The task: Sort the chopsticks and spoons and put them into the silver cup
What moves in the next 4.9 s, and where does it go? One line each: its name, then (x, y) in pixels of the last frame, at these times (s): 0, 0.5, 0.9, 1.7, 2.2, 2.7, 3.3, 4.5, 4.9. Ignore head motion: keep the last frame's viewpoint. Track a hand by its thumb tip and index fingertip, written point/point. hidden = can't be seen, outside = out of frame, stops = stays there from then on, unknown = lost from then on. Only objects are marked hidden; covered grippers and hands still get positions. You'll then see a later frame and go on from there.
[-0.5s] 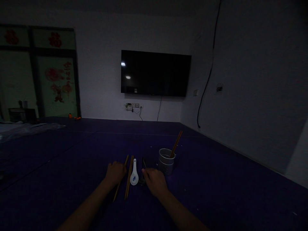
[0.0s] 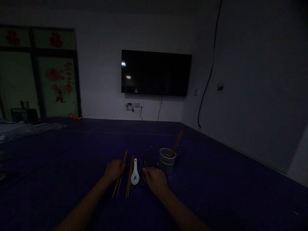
pair of wooden chopsticks: (121, 173) (137, 178) (140, 180) (154, 162) (167, 153) (189, 144) (180, 147) (176, 148) (176, 148)
left hand: (124, 164)/(123, 170) (143, 164)/(142, 173) (145, 167)/(145, 176) (147, 171)/(144, 180) (137, 163)/(138, 159) (123, 159)/(124, 159) (125, 161)/(126, 161) stops
right hand: (144, 169)/(145, 177) (146, 165)/(142, 172) (144, 164)/(144, 173) (157, 157)/(156, 164) (160, 156)/(158, 160) (181, 146)/(180, 152) (176, 147)/(175, 154) (172, 151)/(173, 153) (173, 151)/(172, 152)

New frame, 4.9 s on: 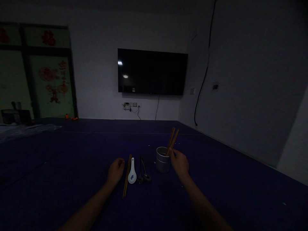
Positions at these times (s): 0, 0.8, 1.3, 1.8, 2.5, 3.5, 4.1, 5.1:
pair of wooden chopsticks: (127, 176) (127, 176) (127, 176) (127, 176) (127, 176) (126, 170) (126, 170) (124, 168)
left hand: (124, 162)/(126, 162) (125, 163)/(126, 163) (128, 167)/(128, 167) (128, 168)/(128, 167) (128, 168)/(130, 169) (128, 169)/(126, 171) (128, 168)/(122, 173) (125, 169)/(123, 171)
right hand: (170, 149)/(169, 151) (166, 152)/(164, 143) (138, 179)/(135, 175) (136, 180)/(134, 179) (136, 182)/(132, 176) (134, 185)/(131, 180) stops

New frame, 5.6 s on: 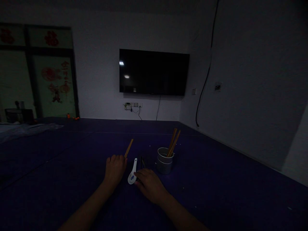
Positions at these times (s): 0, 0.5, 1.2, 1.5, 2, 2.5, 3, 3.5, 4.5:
pair of wooden chopsticks: (125, 158) (138, 163) (146, 168) (155, 162) (156, 160) (190, 145) (181, 147) (176, 149) (175, 149)
white ceramic spoon: (133, 173) (136, 160) stops
left hand: (126, 160)/(123, 162) (138, 165)/(134, 167) (143, 173)/(140, 174) (142, 174)/(140, 175) (140, 172)/(140, 170) (138, 170)/(140, 163) (137, 169)/(141, 164) (138, 170)/(141, 166) (138, 170)/(141, 167)
right hand: (136, 183)/(132, 175) (142, 170)/(139, 163) (145, 166)/(143, 174) (155, 161)/(149, 164) (151, 162)/(147, 163) (182, 145)/(180, 147) (177, 146)/(175, 151) (173, 149)/(171, 153) (173, 151)/(170, 153)

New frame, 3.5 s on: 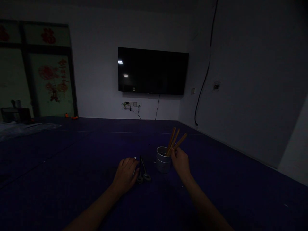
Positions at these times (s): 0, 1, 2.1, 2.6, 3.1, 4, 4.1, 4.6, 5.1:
white ceramic spoon: (135, 158) (135, 158) (135, 158) (134, 171) (133, 171) (133, 170) (133, 170) (133, 169) (144, 174)
left hand: (137, 169)/(140, 165) (137, 169)/(140, 166) (130, 165)/(130, 165) (134, 168)/(130, 173) (138, 172)/(131, 173) (136, 174)/(131, 174) (136, 174)/(131, 174) (135, 172)/(131, 174) (143, 184)/(142, 176)
right hand: (172, 148)/(170, 152) (172, 149)/(169, 152) (186, 147)/(182, 146) (140, 171)/(139, 173) (141, 171)/(140, 176) (141, 171)/(139, 176) (141, 171)/(139, 176) (140, 171)/(139, 176) (145, 165)/(145, 168)

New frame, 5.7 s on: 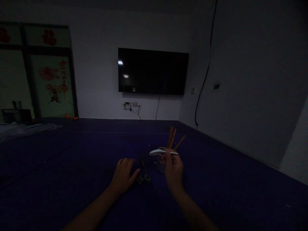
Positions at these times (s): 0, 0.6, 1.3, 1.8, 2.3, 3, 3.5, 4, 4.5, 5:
white ceramic spoon: (163, 152) (171, 153) (170, 156) (169, 155) (169, 155) (169, 155) (168, 155) (167, 155) stops
left hand: (138, 169)/(137, 163) (138, 169)/(137, 162) (137, 169)/(136, 163) (137, 169)/(136, 163) (138, 169)/(136, 163) (138, 169)/(136, 164) (138, 170)/(136, 165) (138, 170)/(136, 164) (139, 171)/(136, 166) (140, 172)/(138, 169)
right hand: (168, 151)/(164, 152) (171, 149)/(169, 153) (165, 152)/(165, 158) (163, 152)/(165, 158) (164, 153)/(166, 159) (166, 153)/(167, 159) (166, 153)/(164, 156) (164, 153)/(162, 158) (162, 154)/(162, 157) (162, 155)/(164, 156)

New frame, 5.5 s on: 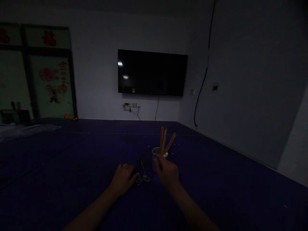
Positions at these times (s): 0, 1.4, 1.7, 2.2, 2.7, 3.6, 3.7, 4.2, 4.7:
metal spoon: (144, 172) (144, 172) (144, 172) (143, 171) (143, 170) (136, 159) (136, 159) (138, 169) (140, 167)
left hand: (138, 173)/(136, 172) (138, 175)/(136, 176) (138, 175)/(137, 176) (139, 176)/(137, 176) (138, 176)/(137, 176) (138, 173)/(140, 167) stops
right hand: (155, 160)/(154, 156) (148, 175)/(152, 180) (148, 175)/(151, 181) (149, 176)/(151, 181) (150, 173)/(151, 179) (142, 171)/(143, 175) (142, 172)/(143, 176) (141, 172)/(139, 164) (145, 170)/(139, 169)

